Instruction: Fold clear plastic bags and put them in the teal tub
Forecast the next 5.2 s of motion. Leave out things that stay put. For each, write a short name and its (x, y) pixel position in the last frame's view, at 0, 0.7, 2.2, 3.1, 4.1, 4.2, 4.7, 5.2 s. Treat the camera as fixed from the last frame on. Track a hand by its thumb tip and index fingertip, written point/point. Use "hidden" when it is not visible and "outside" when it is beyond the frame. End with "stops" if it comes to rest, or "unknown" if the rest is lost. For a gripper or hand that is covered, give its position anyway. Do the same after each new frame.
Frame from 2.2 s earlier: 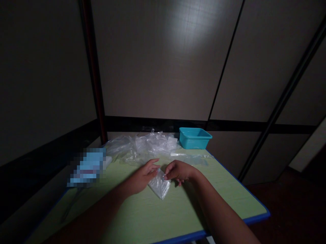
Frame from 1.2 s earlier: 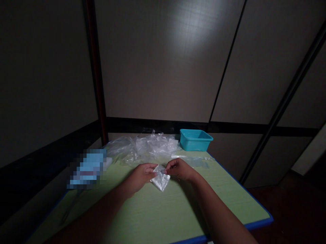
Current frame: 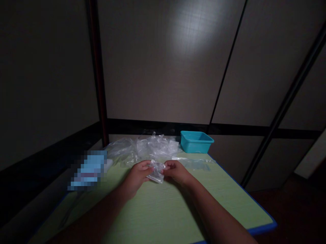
left hand: (158, 167)/(156, 164) (155, 163)/(152, 166) (158, 169)/(155, 167) (159, 172)/(158, 171) (161, 173)/(160, 171) (160, 170)/(159, 170) (157, 166)/(155, 171) (158, 166)/(154, 171)
right hand: (160, 172)/(165, 172) (159, 170)/(165, 171) (162, 165)/(165, 168) (163, 163)/(166, 166) (165, 159)/(166, 165) (164, 159)/(166, 165) (160, 164)/(163, 170) (163, 162)/(164, 168)

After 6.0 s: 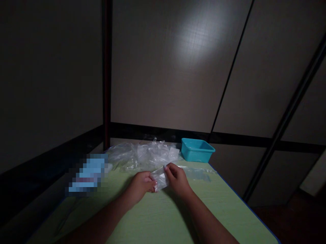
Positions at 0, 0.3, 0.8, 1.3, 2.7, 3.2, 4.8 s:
small folded clear plastic bag: (160, 179) (160, 179) (161, 178) (176, 168) (215, 203) (216, 182) (180, 218)
teal plastic tub: (197, 150) (197, 150) (197, 150) (197, 150) (200, 146) (187, 199) hidden
left hand: (159, 182)/(156, 182) (161, 184)/(160, 182) (161, 186)/(157, 187) (159, 172)/(157, 182) (189, 143)/(187, 143) (156, 189)/(152, 200) unknown
right hand: (165, 168)/(166, 175) (165, 167)/(167, 175) (166, 166)/(168, 172) (189, 158)/(188, 165) (239, 192)/(236, 198) (232, 162)/(233, 170) (176, 207)/(176, 207)

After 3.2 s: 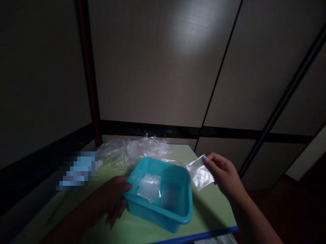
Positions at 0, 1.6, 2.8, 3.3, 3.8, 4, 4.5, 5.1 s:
small folded clear plastic bag: (200, 174) (167, 205) (170, 203) (169, 201) (169, 201) hidden hidden hidden
teal plastic tub: (160, 193) hidden hidden hidden (188, 159) (196, 150) (183, 147) (183, 147)
right hand: (204, 159)/(206, 166) (156, 198)/(156, 198) (161, 196)/(162, 196) unknown

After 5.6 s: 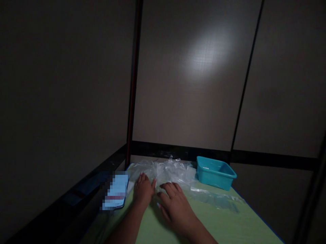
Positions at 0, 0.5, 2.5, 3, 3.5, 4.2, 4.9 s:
large clear plastic bag: (145, 172) (148, 175) (160, 176) (162, 178) (176, 196) (173, 199) (171, 202)
left hand: (155, 180)/(147, 175) (159, 180)/(158, 176) (165, 185)/(164, 169) (156, 178)/(148, 163) (180, 206)/(183, 193) (166, 183)/(168, 182) (167, 183)/(172, 186)
right hand: (163, 209)/(158, 199) (161, 214)/(157, 200) (165, 209)/(164, 199) (166, 209)/(165, 197) (168, 213)/(161, 204) (178, 189)/(176, 183) (177, 192)/(175, 191)

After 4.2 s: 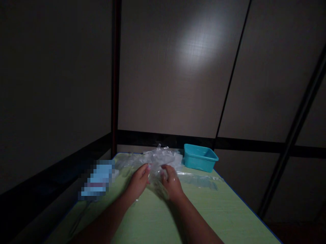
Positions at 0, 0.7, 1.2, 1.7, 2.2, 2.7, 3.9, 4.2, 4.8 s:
large clear plastic bag: (155, 180) (153, 184) (157, 178) (157, 197) (164, 197) (164, 195) (153, 202) (153, 203) (156, 194)
left hand: (151, 167)/(153, 167) (151, 167)/(157, 170) (146, 163)/(150, 165) (148, 165)/(155, 167) (152, 180)/(155, 175) (153, 176)/(152, 177) (154, 178)/(156, 182) (153, 174)/(154, 178) (144, 171)/(144, 169)
right hand: (163, 172)/(161, 167) (161, 175)/(160, 174) (174, 167)/(174, 166) (163, 170)/(162, 170) (167, 166)/(168, 171) (172, 164)/(172, 167) (174, 160)/(165, 170) (165, 169)/(167, 177) (173, 174)/(174, 178)

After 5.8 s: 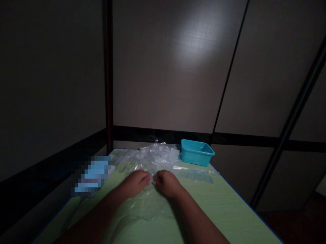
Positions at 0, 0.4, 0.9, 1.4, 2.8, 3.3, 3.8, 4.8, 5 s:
large clear plastic bag: (149, 195) (143, 197) (147, 196) (145, 195) (138, 197) (140, 196) (140, 195) (151, 195) (153, 190)
left hand: (151, 176)/(150, 185) (147, 169)/(150, 166) (149, 166)/(153, 171) (153, 172)/(155, 181) (150, 168)/(151, 178) (141, 155)/(146, 166) (135, 153)/(142, 165) (155, 180)/(153, 182) (164, 183)/(163, 189)
right hand: (157, 183)/(157, 182) (149, 185)/(149, 172) (160, 179)/(157, 165) (150, 192)/(153, 173) (139, 210)/(136, 200) (149, 194)/(147, 183) (147, 192)/(145, 177) (163, 178)/(160, 178) (163, 181)/(162, 179)

